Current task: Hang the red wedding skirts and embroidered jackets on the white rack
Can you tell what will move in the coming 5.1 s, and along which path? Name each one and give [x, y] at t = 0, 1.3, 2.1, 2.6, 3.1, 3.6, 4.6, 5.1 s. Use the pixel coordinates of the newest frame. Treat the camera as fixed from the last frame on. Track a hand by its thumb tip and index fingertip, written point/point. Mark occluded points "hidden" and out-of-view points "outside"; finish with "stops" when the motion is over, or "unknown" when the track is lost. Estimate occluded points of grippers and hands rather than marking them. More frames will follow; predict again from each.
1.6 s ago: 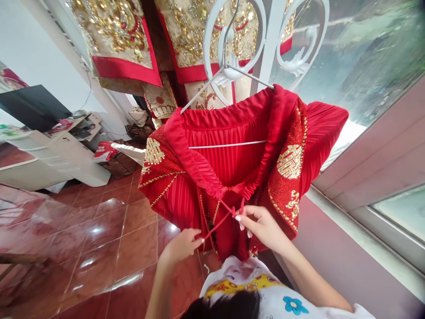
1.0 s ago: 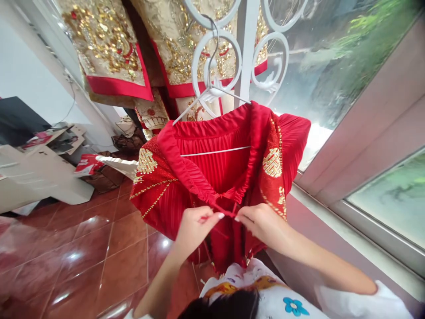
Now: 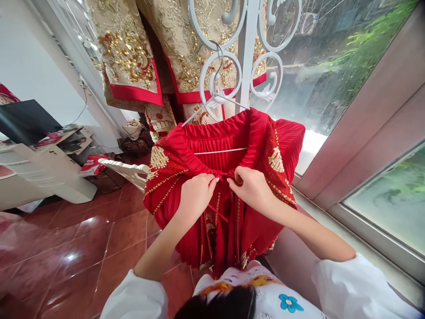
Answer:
red pleated wedding skirt: [220, 191] [223, 198] [223, 200] [224, 197] [223, 197] [224, 196] [223, 193] [224, 191]
left hand: [216, 179]/[213, 185] [193, 166]/[199, 169] [227, 159]/[221, 160] [221, 158]/[221, 159] [208, 163]/[208, 165] [216, 160]/[212, 159] [220, 159]/[222, 148] [222, 160]/[224, 158]
right hand: [231, 179]/[235, 183] [250, 156]/[250, 157] [225, 158]/[217, 156] [225, 157]/[218, 153] [241, 157]/[239, 157] [247, 164]/[245, 161] [253, 148]/[245, 152] [230, 164]/[228, 164]

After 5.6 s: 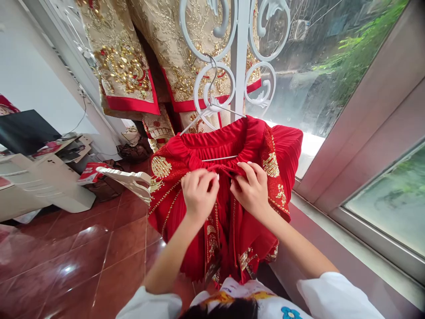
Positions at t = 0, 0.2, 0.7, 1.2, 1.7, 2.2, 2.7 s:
red pleated wedding skirt: [222, 195] [224, 192] [222, 191] [223, 195] [220, 204] [225, 208] [223, 211]
left hand: [218, 179]/[217, 176] [223, 190]/[218, 185] [214, 187]/[216, 187] [220, 190]/[220, 191] [215, 190]/[215, 198] [231, 162]/[227, 165] [180, 150]/[181, 139]
right hand: [235, 180]/[234, 181] [233, 178]/[233, 183] [224, 181]/[222, 179] [223, 183]/[222, 183] [275, 140]/[269, 140] [312, 134]/[305, 145] [276, 150]/[273, 149]

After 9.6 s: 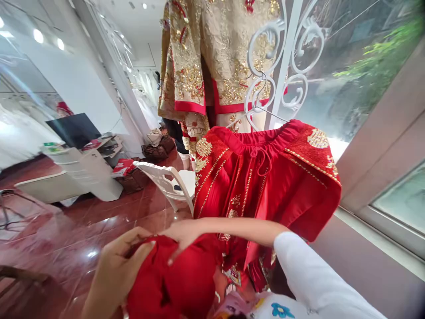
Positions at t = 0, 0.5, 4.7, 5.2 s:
red pleated wedding skirt: [259, 186] [259, 186] [270, 194] [272, 198]
red jacket with gold embroidery: [176, 279] [172, 153] [226, 154] [245, 149]
left hand: [149, 239]/[149, 244] [164, 118]/[160, 126] [323, 129]/[319, 121] [299, 127]/[303, 123]
right hand: [170, 255]/[152, 241] [189, 98]/[197, 108] [323, 146]/[322, 149] [405, 91]/[392, 100]

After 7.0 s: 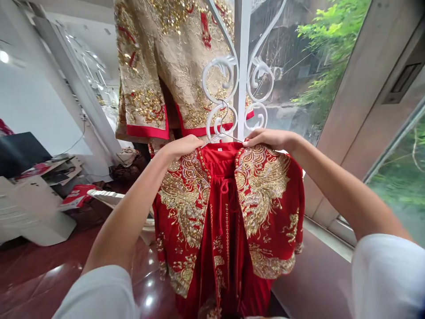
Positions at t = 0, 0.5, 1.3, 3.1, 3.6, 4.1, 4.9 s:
red jacket with gold embroidery: [226, 204] [221, 193] [225, 199] [228, 190] [226, 184] stops
left hand: [207, 144]/[200, 152] [198, 141]/[183, 154] [221, 219]/[223, 232] unknown
right hand: [242, 147]/[250, 153] [245, 131]/[254, 146] [245, 219]/[255, 232] [226, 234]/[233, 245] [256, 261]/[265, 254] [264, 272]/[265, 261] [247, 284]/[249, 268]

